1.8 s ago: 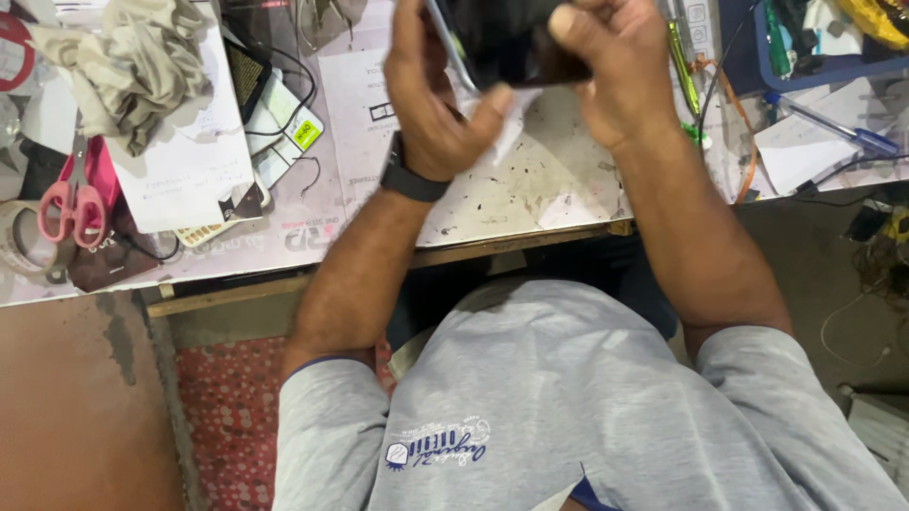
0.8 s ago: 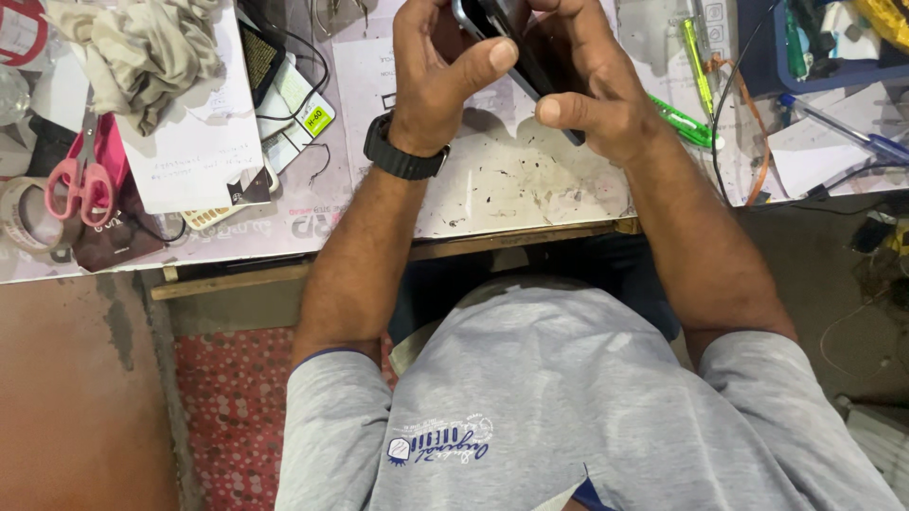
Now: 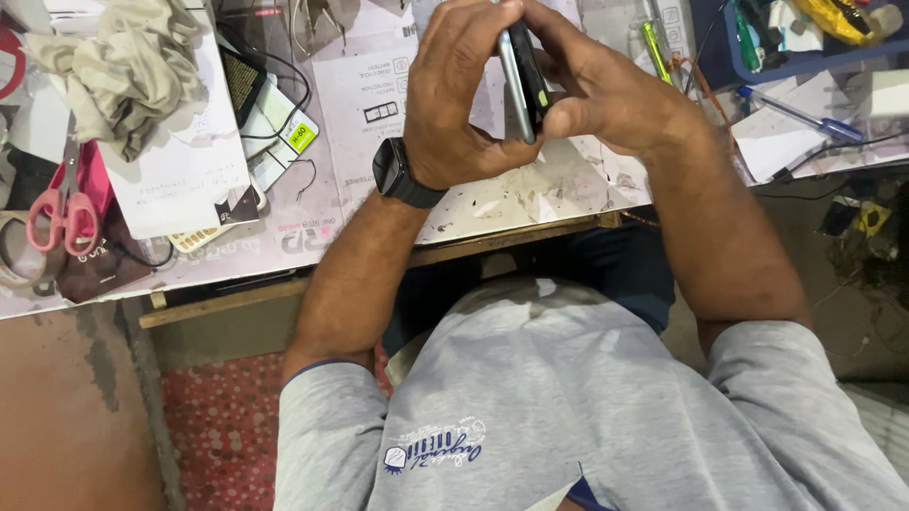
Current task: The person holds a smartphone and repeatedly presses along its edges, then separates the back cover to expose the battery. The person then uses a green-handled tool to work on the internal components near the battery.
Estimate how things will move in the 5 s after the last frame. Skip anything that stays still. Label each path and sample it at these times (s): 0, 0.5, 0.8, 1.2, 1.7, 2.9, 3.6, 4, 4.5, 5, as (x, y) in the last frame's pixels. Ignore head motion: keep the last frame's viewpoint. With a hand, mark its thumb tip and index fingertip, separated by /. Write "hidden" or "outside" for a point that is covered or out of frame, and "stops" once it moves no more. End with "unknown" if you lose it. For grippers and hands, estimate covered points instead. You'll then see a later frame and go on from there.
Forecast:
smartphone body: (530, 74) (572, 102) (589, 119) (591, 88) (542, 84) (535, 78) (540, 77) (542, 78) (542, 84) (541, 91)
gray phone back cover: (514, 82) (551, 98) (562, 86) (571, 71) (530, 78) (514, 81) hidden hidden hidden hidden
left hand: (539, 114)/(512, 7) (531, 113)/(563, 50) (562, 115)/(596, 92) (560, 167)/(600, 86) (540, 104)/outside (501, 76)/outside (507, 72)/(519, 15) (505, 73)/(515, 15) (507, 69)/(521, 26) (504, 76)/(521, 7)
right hand: (563, 130)/(513, 5) (609, 102)/(548, 32) (609, 59)/(556, 56) (589, 109)/(580, 8) (541, 148)/(547, 21) (532, 142)/(540, 21) (534, 143)/(549, 32) (532, 144)/(550, 33) (528, 146)/(546, 36) (533, 153)/(542, 40)

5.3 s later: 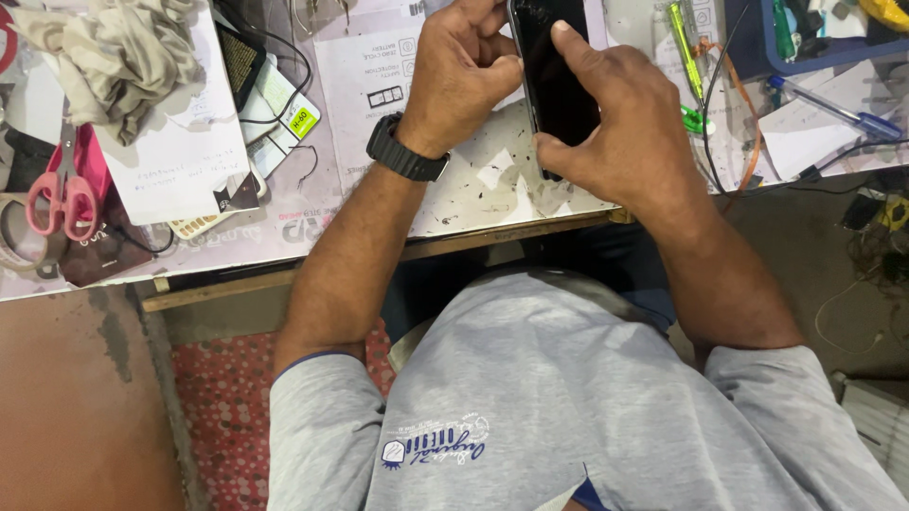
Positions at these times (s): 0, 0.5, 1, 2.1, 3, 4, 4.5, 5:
smartphone body: (554, 77) (554, 75) (554, 75) (554, 77) (554, 80) (527, 83) (567, 86) (576, 89)
gray phone back cover: hidden hidden hidden hidden hidden (503, 91) (555, 78) (555, 77)
left hand: (510, 60)/outside (508, 60)/outside (506, 63)/outside (512, 63)/outside (509, 63)/(525, 15) (511, 27)/(519, 11) (533, 51)/outside (535, 52)/outside
right hand: (543, 142)/(559, 21) (544, 141)/(557, 23) (543, 142)/(555, 24) (543, 143)/(557, 25) (542, 142)/(556, 27) (525, 155)/(536, 23) (564, 153)/(573, 23) (570, 156)/(560, 28)

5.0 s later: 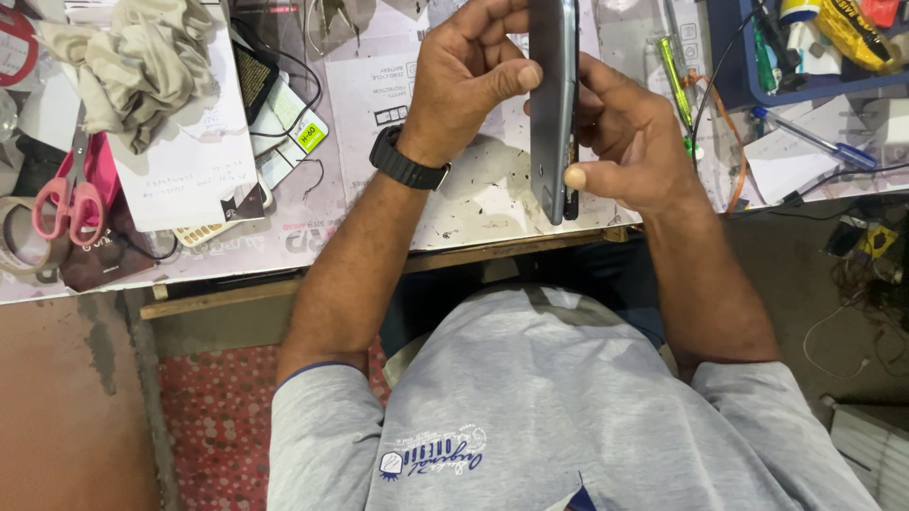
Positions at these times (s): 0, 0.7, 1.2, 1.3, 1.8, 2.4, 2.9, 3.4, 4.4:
smartphone body: (572, 114) (548, 107) (545, 105) (548, 102) (550, 96) (561, 99) (562, 103) (557, 108) (620, 160)
gray phone back cover: (552, 102) (538, 102) (535, 99) (538, 99) (530, 102) hidden hidden hidden (574, 149)
left hand: (534, 78)/outside (542, 126)/(537, 5) (539, 124)/(535, 5) (538, 120)/(535, 5) (521, 92)/(526, 5) (525, 92)/(541, 7) (525, 94)/(546, 20) (514, 85)/(539, 37) (557, 171)/(587, 80)
right hand: (566, 177)/(559, 57) (552, 173)/(556, 58) (545, 171)/(553, 52) (547, 168)/(555, 52) (546, 163)/(556, 52) (549, 164)/(566, 56) (548, 168)/(569, 70) (548, 173)/(564, 66) (615, 89)/(563, 110)

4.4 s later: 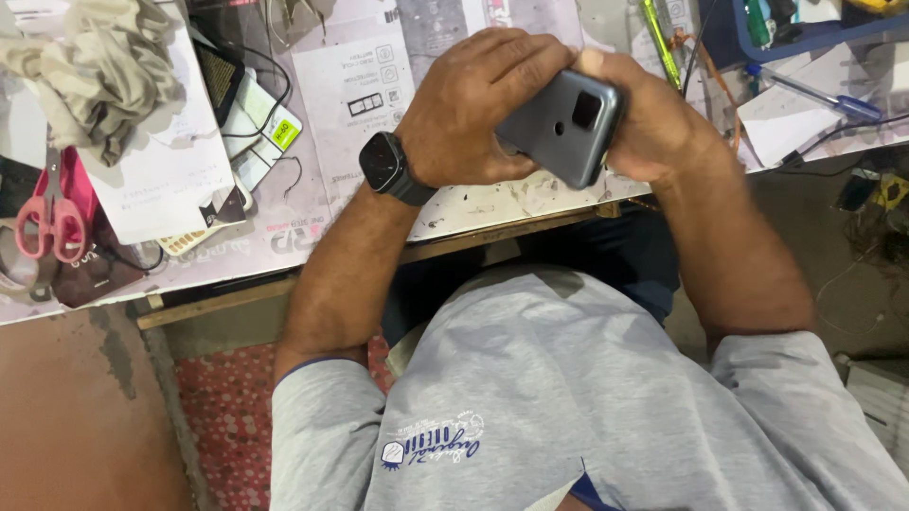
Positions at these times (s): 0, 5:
gray phone back cover: (560, 122) (491, 37)
left hand: (543, 147)/(566, 48) (465, 39)/(468, 43)

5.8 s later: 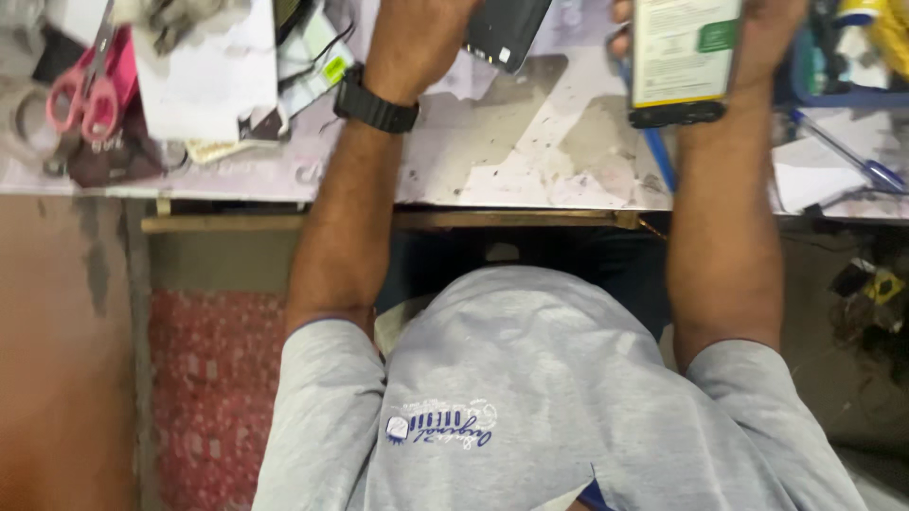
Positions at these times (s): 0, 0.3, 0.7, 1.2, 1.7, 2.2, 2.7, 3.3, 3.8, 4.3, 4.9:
smartphone body: (683, 40) (693, 34) (669, 26) (646, 40) (625, 53) (618, 59) (593, 56) (568, 63) (561, 79) (566, 69) (561, 71)
gray phone back cover: (457, 50) (421, 60) (383, 71) (374, 62) (379, 55) (388, 58) (384, 67) stops
right hand: outside outside outside outside outside/(598, 7) outside/(587, 1) outside/(579, 10) (579, 104)/(575, 43) (591, 118)/(570, 53) (563, 115)/(563, 63) (570, 109)/(561, 64)

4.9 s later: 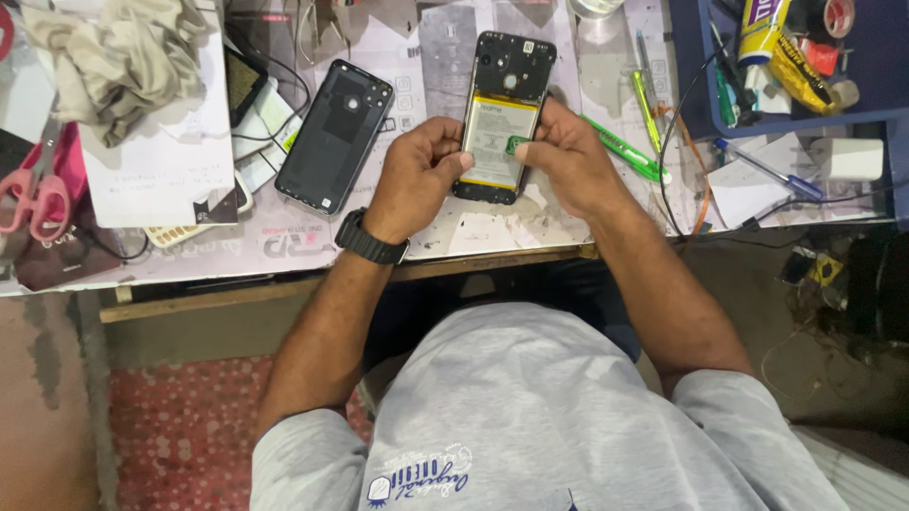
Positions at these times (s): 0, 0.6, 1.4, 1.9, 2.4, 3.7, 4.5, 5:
smartphone body: (504, 118) (501, 139) (509, 153) (507, 162) (505, 161) (500, 146) (507, 117) (489, 123)
left hand: (469, 158)/(476, 139) (476, 146)/(485, 138) (477, 145)/(471, 165) (476, 149)/(478, 158) (473, 147)/(478, 155) (468, 148)/(455, 158) (535, 164)/(497, 62) (467, 95)/(509, 89)
right hand: (517, 151)/(503, 111) (529, 154)/(515, 124) (556, 169)/(538, 147) (535, 172)/(563, 160) (535, 174)/(537, 148) (534, 157)/(547, 153) (528, 141)/(516, 93) (519, 129)/(525, 98)

